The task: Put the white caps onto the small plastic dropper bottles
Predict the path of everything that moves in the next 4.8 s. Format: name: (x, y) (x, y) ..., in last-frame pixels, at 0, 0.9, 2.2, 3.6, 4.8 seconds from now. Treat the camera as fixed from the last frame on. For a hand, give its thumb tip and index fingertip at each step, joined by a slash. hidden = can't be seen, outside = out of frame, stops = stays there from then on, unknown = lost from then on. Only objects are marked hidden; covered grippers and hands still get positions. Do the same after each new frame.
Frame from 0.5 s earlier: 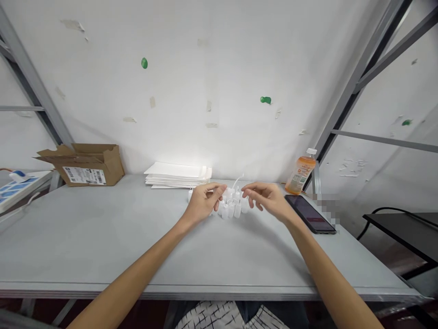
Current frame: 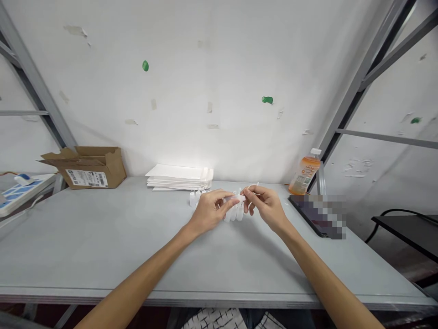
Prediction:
small plastic dropper bottle: (237, 198) (240, 193) (213, 177) (195, 186) hidden
left hand: (238, 199)/(239, 200) (240, 194)/(238, 205) (218, 180)/(221, 175) (202, 193)/(200, 184) (199, 178)/(199, 175)
right hand: (243, 189)/(242, 199) (249, 183)/(247, 192) (272, 188)/(276, 196) (220, 182)/(218, 184) (239, 177)/(236, 180)

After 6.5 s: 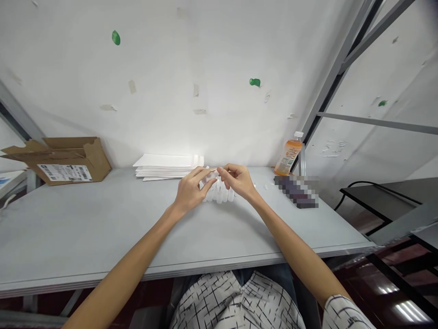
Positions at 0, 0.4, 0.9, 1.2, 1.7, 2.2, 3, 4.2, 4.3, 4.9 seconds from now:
left hand: (216, 178)/(216, 172) (215, 178)/(216, 173) (213, 177)/(215, 172) (214, 176)/(215, 170) (213, 176)/(214, 168) (210, 172)/(211, 177) stops
right hand: (217, 168)/(222, 179) (215, 170)/(224, 182) (215, 170)/(218, 178) (215, 172)/(216, 176) (215, 172)/(215, 174) (214, 173)/(214, 176) (216, 172)/(217, 176) (261, 186)/(263, 187) (262, 192)/(262, 191) (259, 191)/(256, 191)

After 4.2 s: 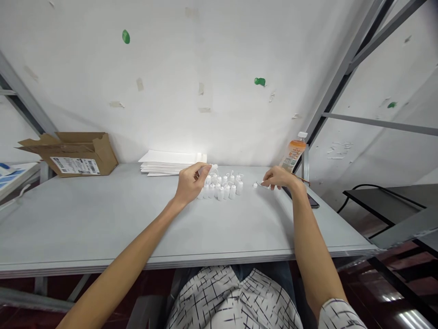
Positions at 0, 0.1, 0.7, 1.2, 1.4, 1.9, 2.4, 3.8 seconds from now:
small plastic dropper bottle: (207, 169) (208, 169) (209, 170) (214, 172) (214, 173) (219, 172) (219, 170) (212, 171)
left hand: (210, 166)/(210, 173) (210, 166)/(210, 173) (212, 167)/(212, 173) (217, 172)/(217, 171) (218, 173)/(217, 171) (221, 171)/(221, 176) (219, 170)/(219, 176) (214, 171)/(215, 173)
right hand: (263, 185)/(265, 186) (263, 191)/(263, 190) (261, 190)/(258, 190) (241, 166)/(242, 171) (218, 178)/(217, 182) (227, 169)/(229, 178) (229, 166)/(227, 174) unknown

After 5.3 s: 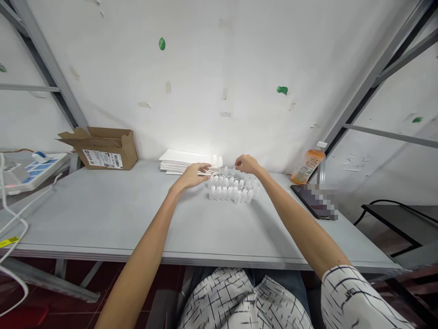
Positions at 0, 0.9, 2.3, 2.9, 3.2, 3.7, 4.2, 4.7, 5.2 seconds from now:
small plastic dropper bottle: hidden (208, 179) (228, 170) (235, 172) (235, 170) (235, 172) (227, 167) (228, 169) (232, 172)
left hand: (209, 176)/(212, 166) (210, 183)/(209, 185) (230, 176)/(229, 172) (237, 176)/(234, 184) (242, 174)/(237, 180) (242, 175)/(240, 178) (234, 167)/(232, 167) (237, 168)/(233, 168) (241, 173)/(236, 172)
right hand: (238, 168)/(236, 169) (232, 170)/(230, 170) (236, 164)/(234, 167) (244, 165)/(239, 169) (247, 163)/(240, 165) (251, 163)/(244, 158) (234, 176)/(235, 177) (232, 174)/(235, 177) (245, 168)/(241, 168)

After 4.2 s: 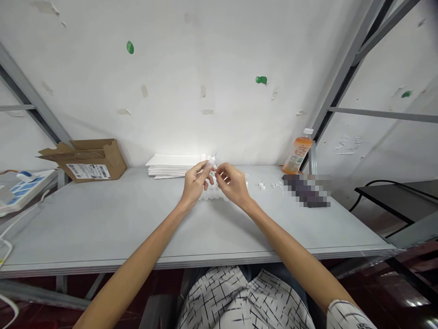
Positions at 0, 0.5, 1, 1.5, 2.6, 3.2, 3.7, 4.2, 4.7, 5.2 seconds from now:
small white cap: (213, 162) (215, 163) (219, 167) (221, 169) (215, 170) stops
left hand: (215, 166)/(215, 165) (217, 166)/(215, 166) (221, 171)/(219, 170) (222, 174)/(221, 171) (215, 163)/(207, 172) (216, 164)/(207, 171) (215, 164)/(208, 171) (215, 164)/(208, 172) (214, 160)/(209, 175) (213, 156)/(208, 176)
right hand: (217, 174)/(218, 175) (215, 173)/(219, 175) (227, 165)/(224, 165) (219, 165)/(221, 174) (217, 172)/(219, 170) (215, 170)/(216, 170) stops

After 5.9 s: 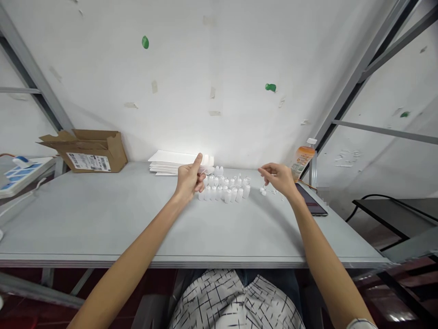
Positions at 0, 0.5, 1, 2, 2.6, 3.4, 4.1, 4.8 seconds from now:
small plastic dropper bottle: (205, 170) (210, 172) (209, 171) (211, 172) (213, 172) (218, 179) (221, 179) (221, 179)
small white cap: (260, 170) (265, 190) (265, 190) hidden hidden hidden hidden hidden
left hand: (204, 152)/(194, 174) (210, 156)/(203, 176) (210, 155)/(206, 175) (213, 156)/(208, 174) (215, 158)/(211, 178) (224, 170)/(221, 179) (230, 178)/(229, 178) (229, 177)/(228, 177)
right hand: (258, 169)/(260, 173) (270, 195)/(269, 188) (268, 200)/(270, 198) (260, 190)/(262, 193) (254, 170)/(257, 180) (222, 183)/(222, 184) (229, 181)/(224, 181) (231, 181)/(225, 181)

